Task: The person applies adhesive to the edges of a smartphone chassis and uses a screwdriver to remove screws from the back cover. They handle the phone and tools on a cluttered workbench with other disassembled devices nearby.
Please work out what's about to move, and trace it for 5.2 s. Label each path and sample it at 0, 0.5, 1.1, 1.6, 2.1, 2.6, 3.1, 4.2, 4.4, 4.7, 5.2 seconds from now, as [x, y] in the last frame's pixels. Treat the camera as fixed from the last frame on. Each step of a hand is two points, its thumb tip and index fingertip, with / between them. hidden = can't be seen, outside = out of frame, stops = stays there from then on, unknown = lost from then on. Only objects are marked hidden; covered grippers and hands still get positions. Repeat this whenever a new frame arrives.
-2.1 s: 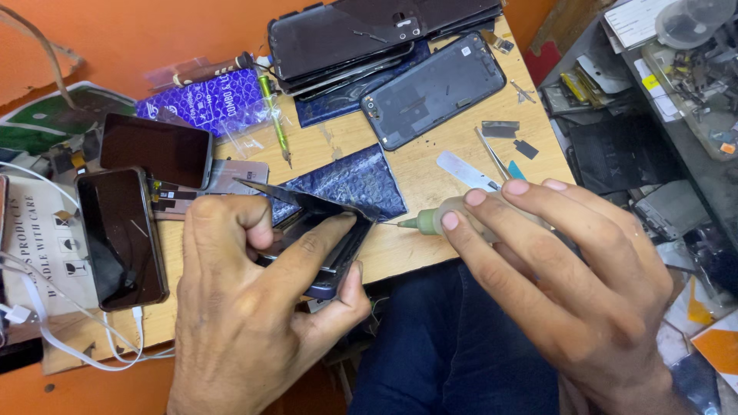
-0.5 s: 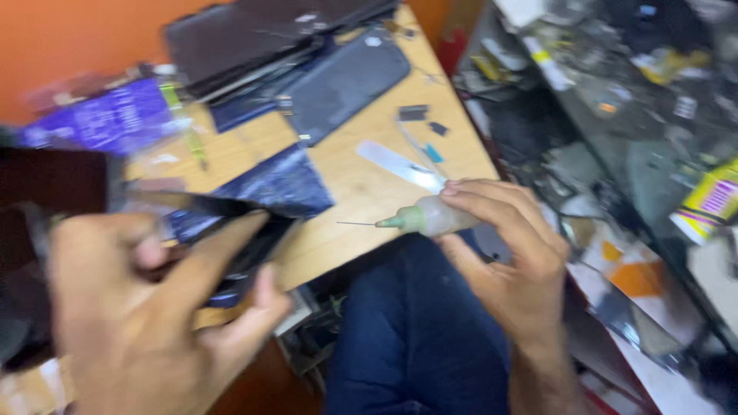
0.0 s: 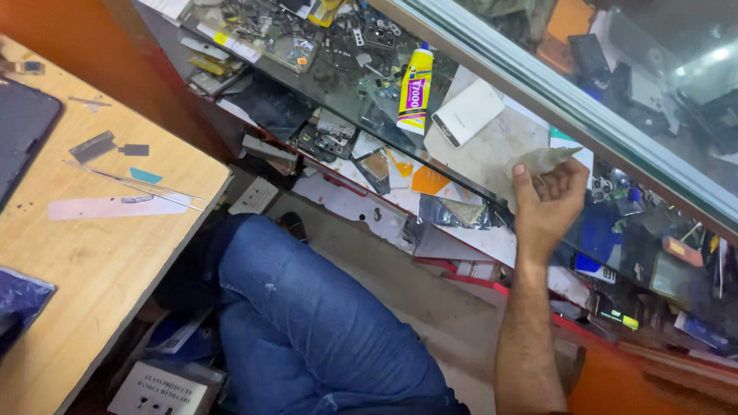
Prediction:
right hand: [517, 170]/[552, 158] [415, 206]/[441, 198] outside outside outside outside outside outside outside outside outside/[2, 291]

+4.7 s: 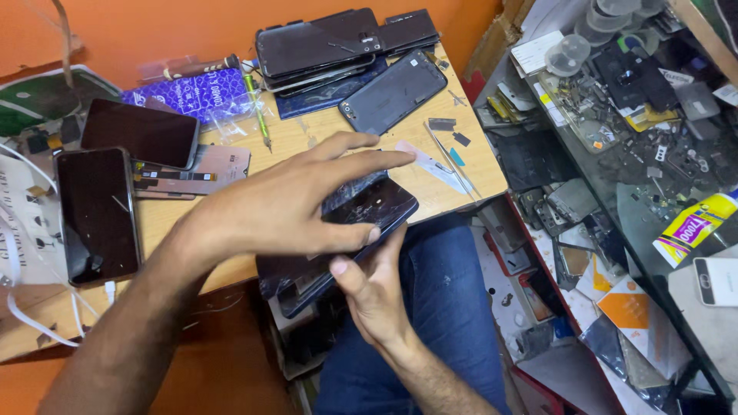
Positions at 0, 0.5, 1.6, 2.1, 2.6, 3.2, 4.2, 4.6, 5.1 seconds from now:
blue smartphone chassis: [346, 251] [350, 223] [336, 207] [338, 212] stops
cracked black phone back cover: [346, 216] [342, 205] [312, 190] [319, 197] stops
needle-tip squeeze bottle: hidden hidden hidden hidden hidden hidden [525, 183] [487, 151] [491, 150]
left hand: [373, 236]/[409, 153] [378, 210]/[422, 167] [363, 191]/[400, 165] [371, 197]/[403, 170] [369, 197]/[400, 170] stops
right hand: [335, 260]/[382, 190] [349, 219]/[395, 173] [689, 330]/[703, 332] [712, 337]/[736, 341] [703, 336]/[736, 340] [686, 331]/[731, 336] [511, 199]/[542, 171] [509, 170]/[483, 153] [504, 172]/[473, 156]

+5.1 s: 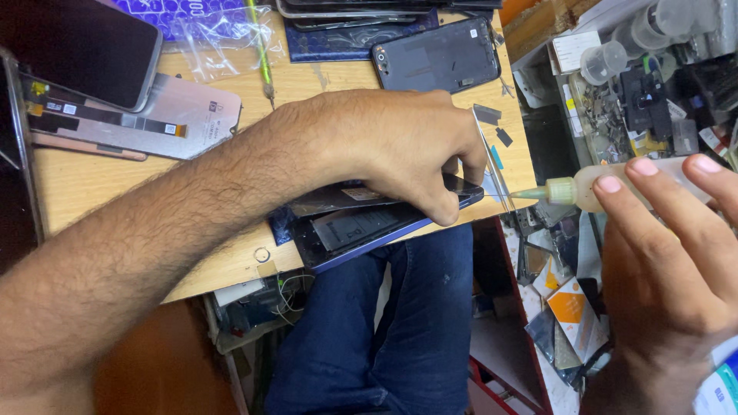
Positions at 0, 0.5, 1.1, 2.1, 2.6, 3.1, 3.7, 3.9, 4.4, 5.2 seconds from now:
blue smartphone chassis: [383, 221] [383, 222] [385, 221] [385, 225] [383, 225] [385, 228] [360, 273] [364, 275] [358, 280] [343, 303]
cracked black phone back cover: [369, 193] [366, 192] [366, 193] [352, 200] [355, 202] hidden hidden hidden hidden hidden
needle-tip squeeze bottle: [628, 187] [635, 188] [633, 190] [631, 195] [629, 197] [633, 204] [564, 245] [576, 246] [578, 238] [575, 251]
left hand: [446, 216]/[471, 176] [448, 213]/[470, 173] [448, 211]/[469, 174] [449, 209]/[476, 175] [451, 204]/[472, 176] [452, 206]/[473, 177] [449, 221]/[460, 201] [448, 222]/[461, 200] [460, 213]/[483, 175] [446, 216]/[490, 162]
right hand: [628, 213]/[607, 191] [634, 221]/[608, 197] [635, 223]/[606, 199] [633, 223]/[617, 204] [625, 223]/[605, 204] [627, 238]/[607, 213] [554, 256]/[573, 243] [581, 261]/[586, 247] [580, 243]/[572, 235] [570, 255]/[565, 251]

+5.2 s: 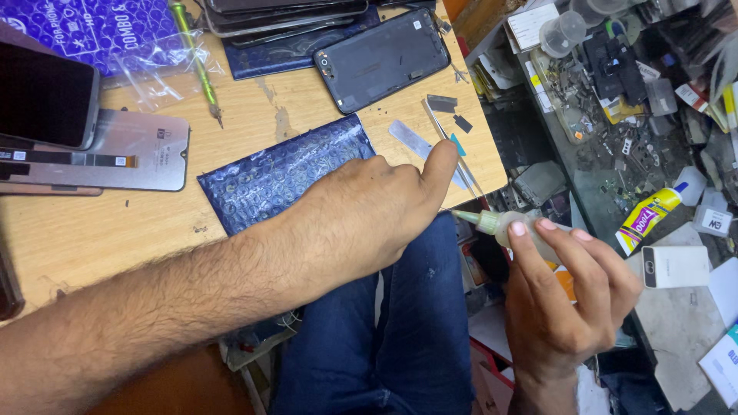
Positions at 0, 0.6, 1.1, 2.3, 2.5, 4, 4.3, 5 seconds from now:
blue smartphone chassis: [294, 311] [345, 255] [338, 255] [338, 254] [337, 255] [369, 244] [371, 245] [353, 234]
needle-tip squeeze bottle: [525, 232] [537, 227] [532, 221] [526, 215] [525, 215] outside hidden hidden
left hand: [392, 212]/[427, 153] [398, 196]/[420, 122] [398, 194]/[415, 126] [401, 194]/[421, 119] [398, 192]/[424, 112] [416, 192]/[416, 160] [416, 185]/[420, 165] [401, 176]/[398, 147]
right hand: [523, 236]/[513, 233] [527, 235]/[510, 229] [520, 237]/[509, 225] [505, 229]/[498, 217] [506, 230]/[498, 217] [708, 337]/outside [553, 281]/[605, 286] [415, 205]/[440, 193]

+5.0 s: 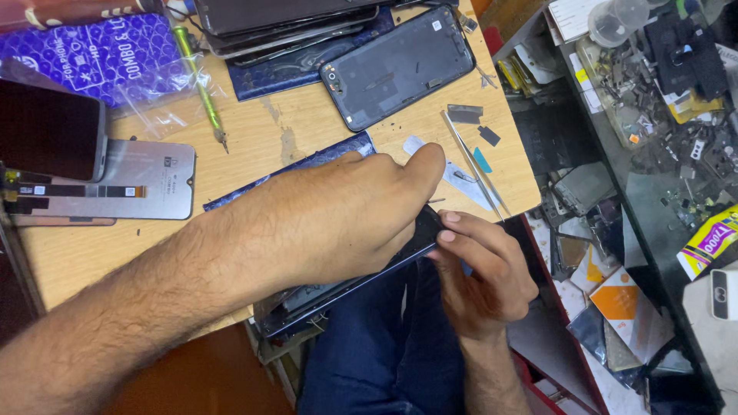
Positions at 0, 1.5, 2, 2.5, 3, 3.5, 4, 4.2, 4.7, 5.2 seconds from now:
blue smartphone chassis: [352, 278] [347, 275] [348, 272] [343, 269] [341, 271] [335, 272] [334, 269] [332, 266] [324, 263] [312, 281]
cracked black phone back cover: [277, 300] [279, 282] [279, 276] [291, 258] [299, 256] [321, 247] [330, 227] [323, 215] [310, 133] [373, 182]
left hand: [405, 217]/[403, 181] [392, 200]/[390, 167] [398, 196]/[388, 166] [395, 183]/[382, 155] [395, 183]/[383, 148] [393, 179]/[382, 146] [387, 171]/[366, 144] [378, 154]/[356, 127] [325, 56]/[320, 70] [405, 104]/[371, 86]
right hand: [425, 241]/[452, 232] [424, 245]/[449, 238] [420, 255]/[447, 249] [421, 253]/[443, 252] [418, 257]/[442, 255] [408, 252]/[413, 250] [407, 255]/[411, 253] [406, 257]/[410, 253] [401, 262]/[395, 257] [382, 279]/[387, 261]

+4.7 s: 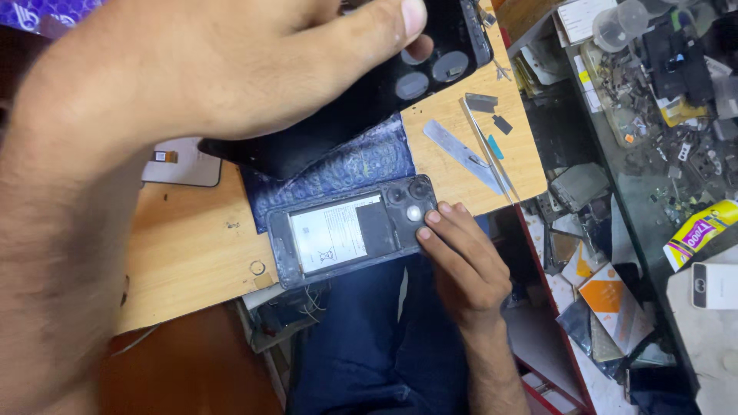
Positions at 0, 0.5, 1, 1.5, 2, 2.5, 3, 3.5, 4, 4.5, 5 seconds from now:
cracked black phone back cover: [352, 104] [408, 152] [441, 172] [505, 267] [460, 252] [528, 217] [437, 100] outside stops
left hand: [405, 16]/[383, 36] [468, 67]/[433, 51] [511, 83]/[468, 99] outside [467, 195]/[459, 179] [466, 121]/[447, 67] outside [375, 68]/[362, 63] [373, 69]/[368, 62] [400, 177]/[389, 159] [398, 159]/[386, 153]
right hand: [424, 235]/[421, 228] [408, 249]/[417, 229] [454, 228]/[470, 191] [530, 295]/[524, 281] [488, 279]/[485, 261] [549, 248]/[545, 227] outside outside [574, 219]/[578, 208] [408, 242]/[437, 201] [512, 185]/[525, 169]

